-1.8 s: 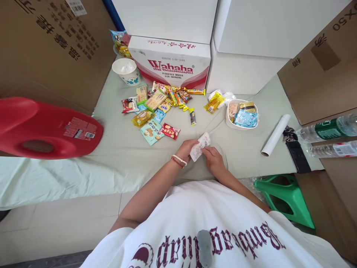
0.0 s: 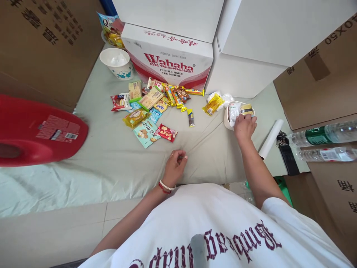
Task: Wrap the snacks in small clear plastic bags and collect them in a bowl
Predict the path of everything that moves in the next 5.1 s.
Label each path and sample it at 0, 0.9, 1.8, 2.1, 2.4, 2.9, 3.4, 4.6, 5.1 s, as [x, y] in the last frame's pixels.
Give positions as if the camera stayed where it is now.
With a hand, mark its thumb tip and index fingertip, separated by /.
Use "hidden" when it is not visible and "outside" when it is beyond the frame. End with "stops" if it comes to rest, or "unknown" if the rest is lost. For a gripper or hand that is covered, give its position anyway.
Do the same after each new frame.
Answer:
small clear plastic bag: [228, 99] hidden [189, 153] [194, 157] [200, 151] [196, 158] [188, 167] [199, 158] [197, 162]
small clear plastic bag: hidden hidden [203, 135] [195, 136] stops
left hand: [187, 156]/[185, 154] [157, 180]/[157, 182] [183, 151]/[182, 150] [182, 156]/[184, 152] [181, 156]/[181, 158] [182, 162]/[181, 164] [184, 164]/[180, 166] [185, 155]/[181, 159] [187, 163]/[185, 156]

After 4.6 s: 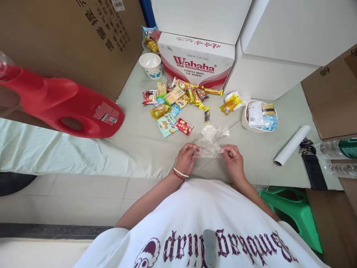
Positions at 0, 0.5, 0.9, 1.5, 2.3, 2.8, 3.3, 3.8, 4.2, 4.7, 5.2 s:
small clear plastic bag: [210, 147] [208, 149] [215, 155] [203, 149] [187, 144] [192, 134] [183, 135] stops
small clear plastic bag: [209, 132] [209, 132] [209, 132] [209, 132] [209, 132] [217, 102] stops
bunch of yellow snack bars: [192, 94] [192, 94] [192, 94] [192, 94] [192, 94] [192, 94] [192, 94] [190, 91] [212, 99] [204, 148] [200, 147]
left hand: [197, 147]/[194, 150] [199, 154]/[197, 148] [203, 143]/[204, 150] [178, 140]/[185, 140] [174, 146]/[166, 139] [191, 154]/[190, 142] [190, 162]/[186, 147] [182, 162]/[184, 154] [187, 161]/[189, 153] [190, 167]/[182, 149] [184, 177]/[183, 162]
right hand: [222, 151]/[220, 151] [216, 147]/[215, 149] [239, 164]/[239, 168] [226, 145]/[227, 146] [219, 127]/[221, 128] [221, 109]/[223, 102] [223, 131]/[221, 133] [187, 97]/[200, 95] [210, 113]/[214, 106] [211, 152]/[207, 145] [214, 168]/[209, 156]

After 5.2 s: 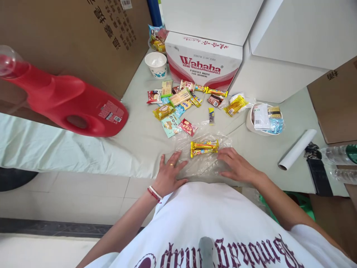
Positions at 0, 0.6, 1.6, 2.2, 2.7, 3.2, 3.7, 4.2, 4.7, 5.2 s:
small clear plastic bag: [204, 155] [202, 147] [196, 148] [209, 146] [213, 147] [200, 143] [210, 142] [302, 116] [273, 116] [284, 110]
bunch of yellow snack bars: [204, 148] [204, 148] [198, 149] [206, 147] [209, 147] [200, 143] [208, 142] [301, 116] [273, 116] [284, 110]
left hand: [187, 178]/[187, 163] [178, 143]/[175, 146] [184, 149]/[185, 148] [196, 146]/[199, 148] [203, 156]/[207, 146] [190, 150]/[190, 141] [195, 149]/[196, 148] [195, 155]/[192, 152] [193, 161]/[191, 160] [190, 160]/[190, 160]
right hand: [219, 170]/[214, 157] [218, 137]/[218, 140] [210, 152]/[199, 153] [210, 154]/[199, 155] [224, 144]/[223, 143] [198, 149]/[199, 144] [200, 155]/[199, 146] [302, 111]/[296, 110] [280, 111]/[280, 109] [258, 128]/[258, 117]

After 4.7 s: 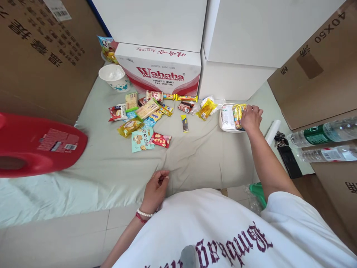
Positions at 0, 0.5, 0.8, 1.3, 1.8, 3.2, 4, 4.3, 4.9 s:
small clear plastic bag: [240, 116] [246, 111] [248, 107] stops
small clear plastic bag: [220, 102] [220, 102] [220, 102] [218, 105] [218, 105] [193, 162] [181, 165] [187, 169] [174, 158]
bunch of yellow snack bars: [240, 116] [246, 111] [248, 107] stops
white bowl of wrapped snacks: [234, 119] [239, 118] [242, 111] stops
left hand: [169, 176]/[169, 174] [166, 176]/[168, 175] [166, 179]/[167, 178] [153, 189]/[155, 188] [163, 179]/[167, 177] [188, 159]/[184, 165] [165, 162]/[166, 168] [169, 169]/[166, 172] [172, 168]/[163, 171]
right hand: [247, 110]/[247, 107] [232, 129]/[230, 118] [238, 122]/[236, 112] [217, 103]/[219, 104] [214, 99]/[218, 101] [198, 156]/[200, 158] [202, 160]/[200, 161] [214, 153]/[214, 156] [191, 162]/[195, 165]

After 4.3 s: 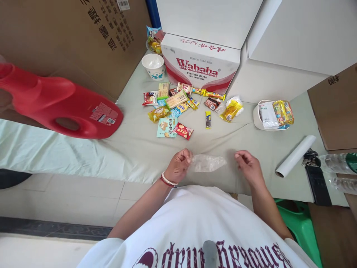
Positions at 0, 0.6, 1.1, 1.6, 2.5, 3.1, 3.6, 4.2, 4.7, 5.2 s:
small clear plastic bag: [208, 163] [197, 150] [204, 157] [210, 160] [210, 159] [209, 157] [208, 160] [208, 162] [203, 158] [203, 156]
left hand: [191, 159]/[186, 162] [191, 159]/[182, 160] [204, 146]/[202, 149] [207, 156]/[198, 154] [204, 163]/[208, 160] [204, 157]/[200, 147] [206, 156]/[203, 148] [197, 152]/[197, 157] [191, 169]/[189, 168] [191, 163]/[189, 166]
right hand: [235, 154]/[233, 157] [214, 157]/[216, 161] [218, 166]/[219, 171] [216, 150]/[216, 153] [217, 152]/[217, 146] [220, 142]/[218, 145] [213, 161]/[213, 149] [224, 139]/[226, 141] [200, 174]/[200, 175] [199, 165]/[203, 169]

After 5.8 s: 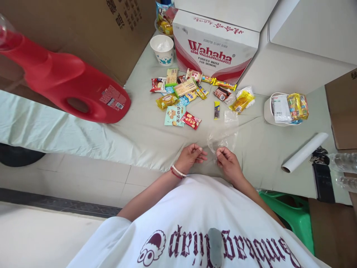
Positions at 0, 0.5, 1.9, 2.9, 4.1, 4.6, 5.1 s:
small clear plastic bag: [223, 138] [241, 143] [232, 155] [229, 157] [218, 144] [228, 147] [224, 142]
left hand: [205, 147]/[200, 152] [215, 152]/[212, 152] [211, 144]/[208, 153] [226, 147]/[215, 152] [210, 136]/[212, 126] [212, 144]/[218, 144] [212, 119]/[212, 122]
right hand: [217, 151]/[218, 155] [227, 149]/[228, 153] [217, 156]/[218, 153] [252, 167]/[250, 171] [237, 133]/[235, 137] [249, 139]/[248, 137] [248, 131]/[245, 132]

